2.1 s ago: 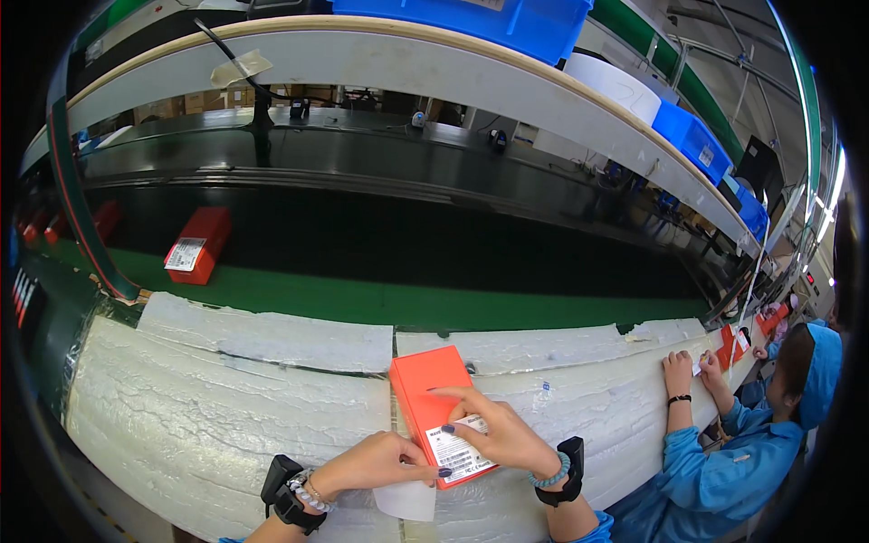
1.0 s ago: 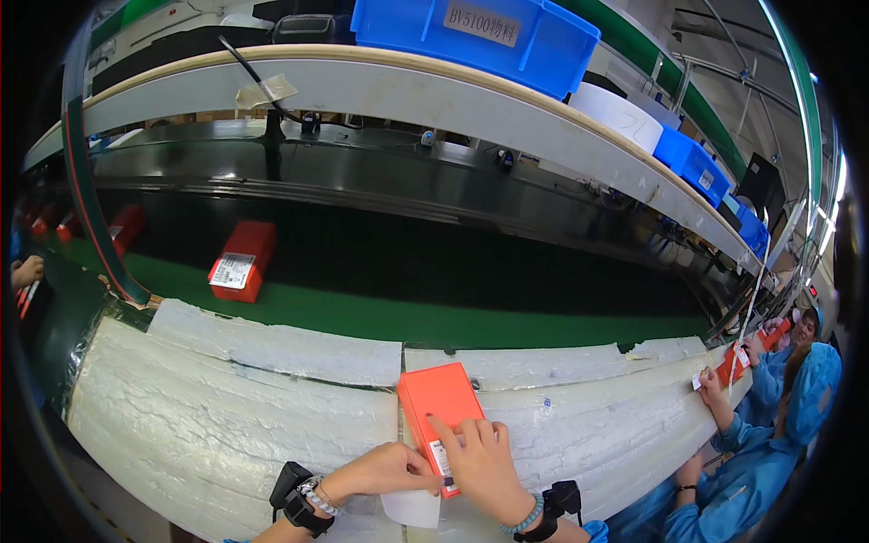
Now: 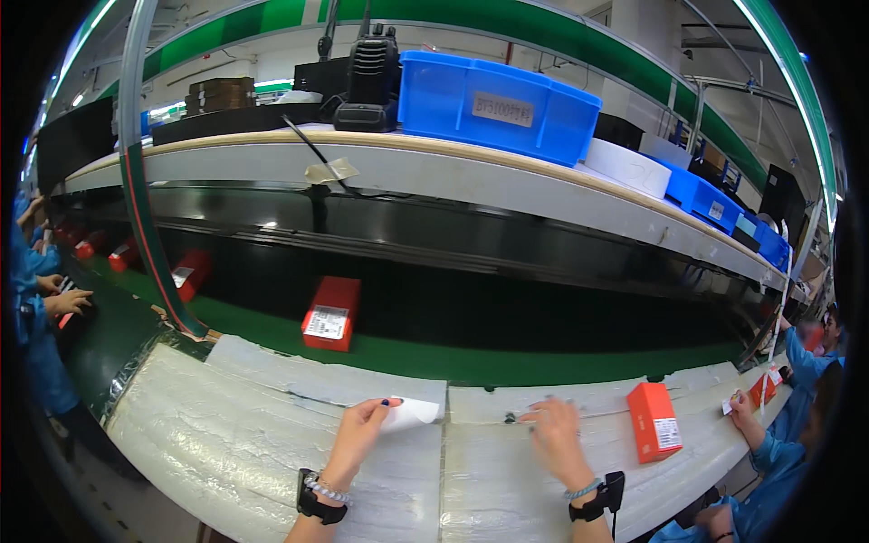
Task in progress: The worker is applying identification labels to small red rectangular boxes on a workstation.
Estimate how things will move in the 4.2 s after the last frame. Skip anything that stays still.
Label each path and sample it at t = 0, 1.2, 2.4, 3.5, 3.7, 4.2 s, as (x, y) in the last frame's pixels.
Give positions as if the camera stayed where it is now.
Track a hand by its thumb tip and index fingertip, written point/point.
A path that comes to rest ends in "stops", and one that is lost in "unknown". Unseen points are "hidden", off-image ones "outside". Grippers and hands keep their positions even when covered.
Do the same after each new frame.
red rectangular box: (331, 312) (331, 312) (459, 429) stops
white barcode label: (326, 322) (326, 322) (451, 449) (482, 433) (474, 447) (473, 448)
white label backing papers: (410, 414) (379, 441) (403, 456) (389, 436) (405, 476) (407, 497)
left hand: (385, 406)/(397, 403) (375, 411)/(392, 402) (412, 430)/(420, 439) (388, 398)/(397, 410) (439, 443)/(435, 450) (452, 478)/(444, 481)
right hand: (534, 434)/(526, 422) (438, 439)/(426, 420) (456, 499)/(465, 457) (506, 424)/(503, 399) (479, 438)/(461, 407) (475, 439)/(456, 408)

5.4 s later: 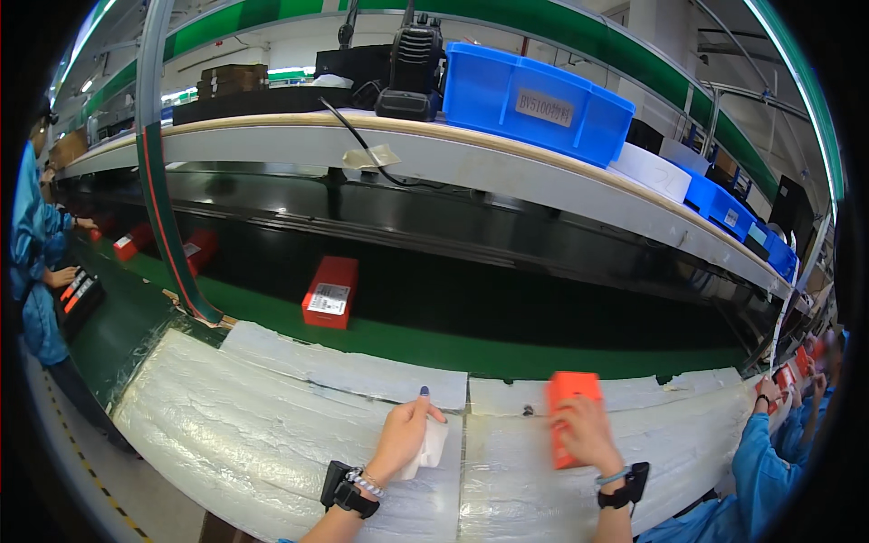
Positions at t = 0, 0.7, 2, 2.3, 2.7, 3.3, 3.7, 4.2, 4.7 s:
red rectangular box: (576, 418) (737, 434) (737, 434) (737, 434) (737, 434) (737, 434) hidden hidden hidden
red rectangular box: (330, 291) (330, 291) (330, 291) (330, 291) (427, 303) (499, 425) stops
white barcode label: (329, 299) (329, 299) (329, 299) (329, 299) (433, 307) (527, 429) (516, 452) (494, 413) (542, 391)
white label backing papers: (428, 445) (438, 454) (453, 441) (412, 418) (421, 429) (421, 445) (428, 464) (406, 443) (397, 434)
left hand: (423, 394)/(442, 421) (430, 404)/(440, 424) (433, 406)/(446, 419) (392, 388)/(409, 396) (401, 390)/(425, 405) (438, 416)/(445, 427) (457, 442)/(458, 448) (433, 407)/(448, 399) (426, 413)/(429, 403)
right hand: (561, 433)/(554, 422) (440, 462)/(444, 458) (460, 451)/(463, 457) (430, 378)/(438, 363) (407, 332)/(433, 320) (478, 489)/(497, 445) (502, 463)/(479, 448) (480, 443)/(469, 414) (519, 431)/(519, 412)

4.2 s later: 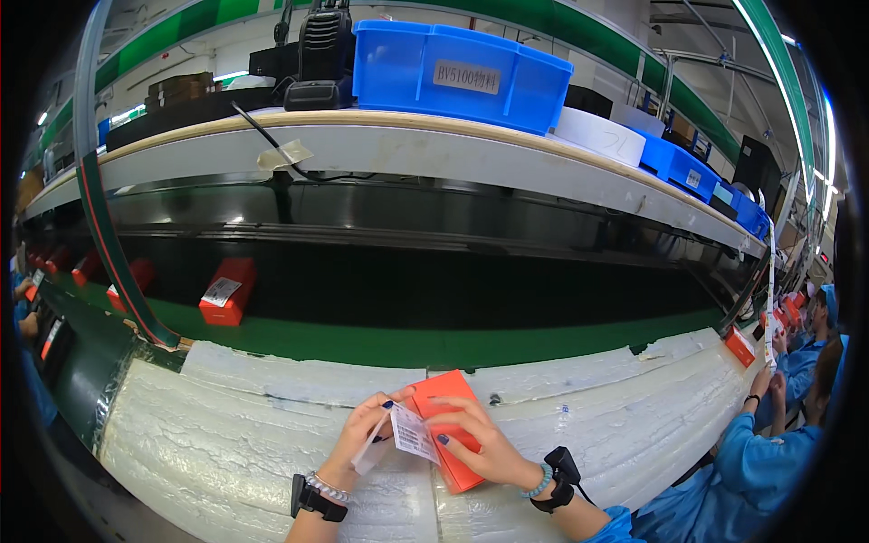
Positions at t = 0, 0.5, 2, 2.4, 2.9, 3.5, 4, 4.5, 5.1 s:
red rectangular box: (452, 426) (452, 426) (461, 423) (453, 423) (460, 426) (719, 400) stops
red rectangular box: (228, 291) (228, 291) (228, 291) (228, 291) (228, 291) (228, 291) (228, 291) (371, 300) (429, 379)
white barcode label: (414, 433) (460, 411) (478, 450) (466, 457) (494, 439) (632, 402) (632, 402) hidden hidden
white barcode label: (220, 291) (220, 291) (220, 291) (220, 291) (220, 291) (220, 291) (220, 291) (375, 306) (445, 384)
white label backing papers: (371, 449) (361, 440) hidden hidden (382, 452) (389, 454) (386, 454) (382, 448) (390, 454)
left hand: (392, 409)/(407, 399) (388, 415)/(388, 405) (453, 480)/(447, 486) (447, 455)/(443, 475) (375, 395)/(388, 433) (375, 397)/(380, 434) (355, 391)/(369, 431) (353, 391)/(376, 424) (385, 402)/(404, 422)
right hand: (446, 441)/(428, 414) (483, 426)/(480, 407) (465, 441)/(458, 413) (458, 451)/(450, 428) (436, 453)/(431, 440) (454, 453)/(441, 435) (425, 476)/(410, 463) (366, 336)/(383, 309) (437, 420)/(456, 377)

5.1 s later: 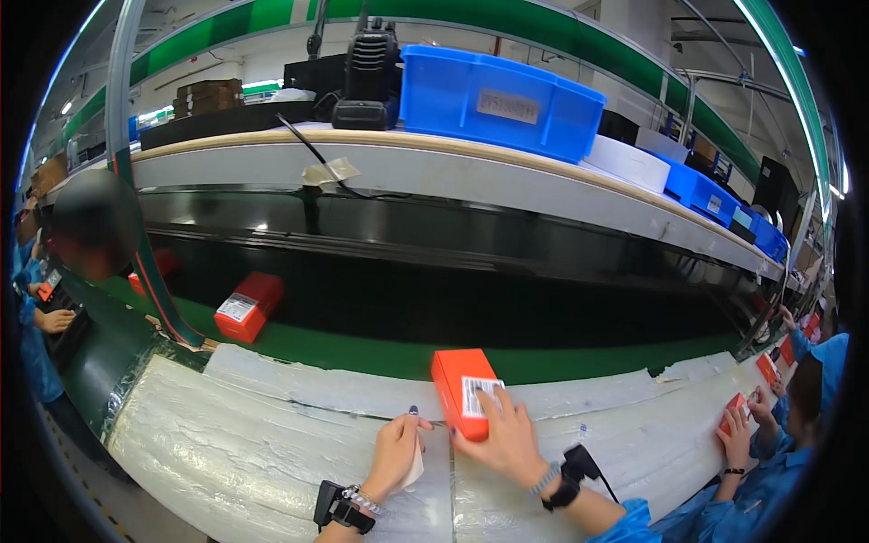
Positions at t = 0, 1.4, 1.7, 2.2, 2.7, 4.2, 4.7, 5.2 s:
red rectangular box: (466, 391) (500, 434) (500, 434) (500, 434) (500, 434) (497, 436) (498, 435) (490, 436)
white barcode label: (481, 396) (438, 517) (435, 518) (462, 503) (481, 475) (506, 465) (506, 463) (497, 468)
white label backing papers: (413, 464) (421, 474) (410, 468) (412, 469) (426, 499) (432, 511) (435, 513) (440, 494)
left hand: (412, 413)/(429, 433) (432, 419)/(441, 426) (412, 411)/(418, 423) (422, 414)/(429, 424) (461, 439)/(472, 454) (479, 474)/(469, 490) (484, 487)/(478, 495) (464, 448)/(455, 471)
right hand: (461, 433)/(483, 392) (468, 472)/(463, 450) (445, 526)/(455, 492) (454, 513)/(449, 495) (496, 462)/(484, 454) (503, 448)/(491, 417) stops

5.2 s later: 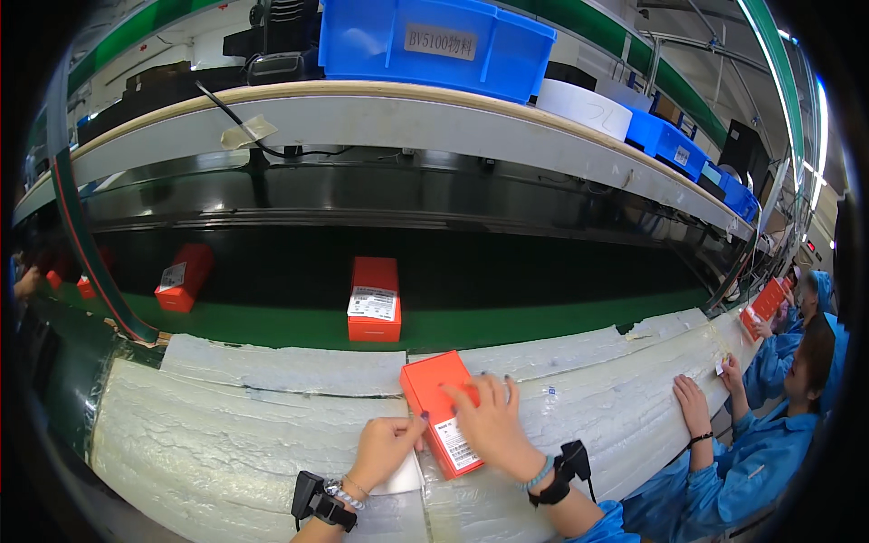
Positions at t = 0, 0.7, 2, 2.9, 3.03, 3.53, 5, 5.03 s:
red rectangular box: (444, 411) (598, 372) (718, 373) stops
red rectangular box: (375, 299) (375, 299) (462, 407) stops
white barcode label: (459, 443) (612, 388) hidden hidden hidden hidden hidden hidden
white barcode label: (372, 304) (372, 304) (452, 454) (435, 453) (428, 448) (484, 414) (470, 443) (467, 444)
white label backing papers: (405, 474) (376, 454) (385, 463) (392, 476) (394, 476) (384, 467) (405, 496) (403, 494)
left hand: (423, 423)/(418, 448) (362, 386)/(378, 421) (385, 396)/(400, 427) (417, 428)/(430, 418) (420, 430)/(432, 423) (387, 404)/(390, 425) (447, 454)/(438, 467) (445, 451)/(437, 465)
right hand: (462, 414)/(450, 387) (556, 379)/(549, 362) (458, 476)/(454, 450) (443, 435)/(428, 408) (436, 439)/(417, 410) (493, 403)/(479, 367) (464, 425)/(448, 401) (462, 425)/(447, 403)

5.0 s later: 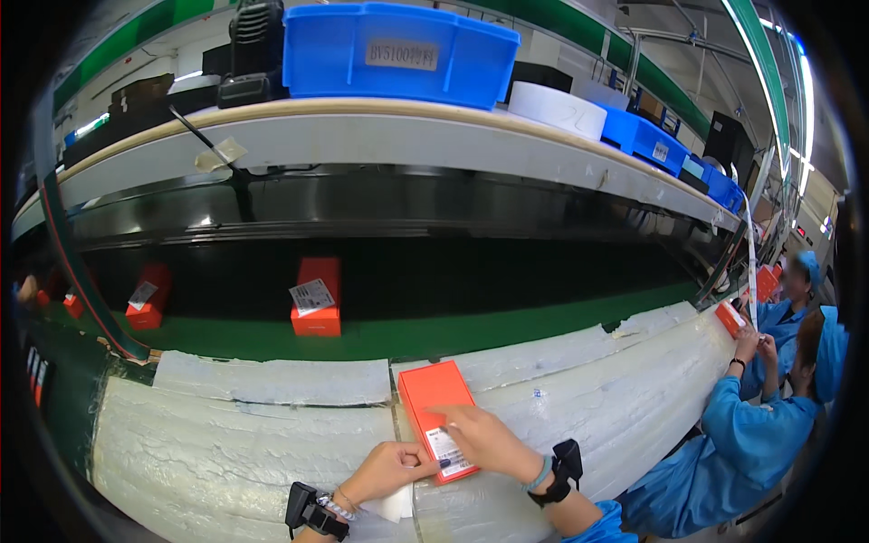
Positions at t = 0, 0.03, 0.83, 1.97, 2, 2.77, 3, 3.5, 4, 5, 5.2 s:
red rectangular box: (441, 418) (441, 419) (529, 390) (700, 375) (700, 375) (700, 375) (700, 375) (700, 375) (700, 375) (700, 375) hidden
red rectangular box: (316, 296) (316, 296) (316, 296) (381, 351) (385, 361) (420, 425) (420, 425) (420, 425) (425, 422) (421, 421) (428, 424)
white barcode label: (311, 296) (311, 296) (311, 296) (354, 361) (353, 377) (376, 480) (344, 460) (381, 422) (430, 439) (407, 451) (415, 459)
white label backing papers: (394, 502) (393, 501) (346, 463) (367, 466) (369, 466) (375, 481) (356, 483) (357, 458) (380, 497) (380, 494) (353, 471)
left hand: (433, 460)/(426, 473) (431, 457)/(424, 471) (319, 391)/(343, 421) (359, 401)/(376, 422) (364, 404)/(380, 420) (397, 428)/(406, 428) (375, 413)/(393, 417) (349, 399)/(360, 413) (416, 450)/(411, 464) (408, 445)/(408, 456) (348, 402)/(363, 423)
right hand: (447, 430)/(431, 408) (446, 431)/(430, 410) (520, 413)/(511, 403) (393, 370)/(413, 334) (400, 387)/(419, 347) (427, 446)/(403, 418) (399, 438)/(378, 406) (480, 402)/(467, 373) (441, 433)/(416, 404) (440, 437)/(419, 416) (453, 400)/(442, 376)

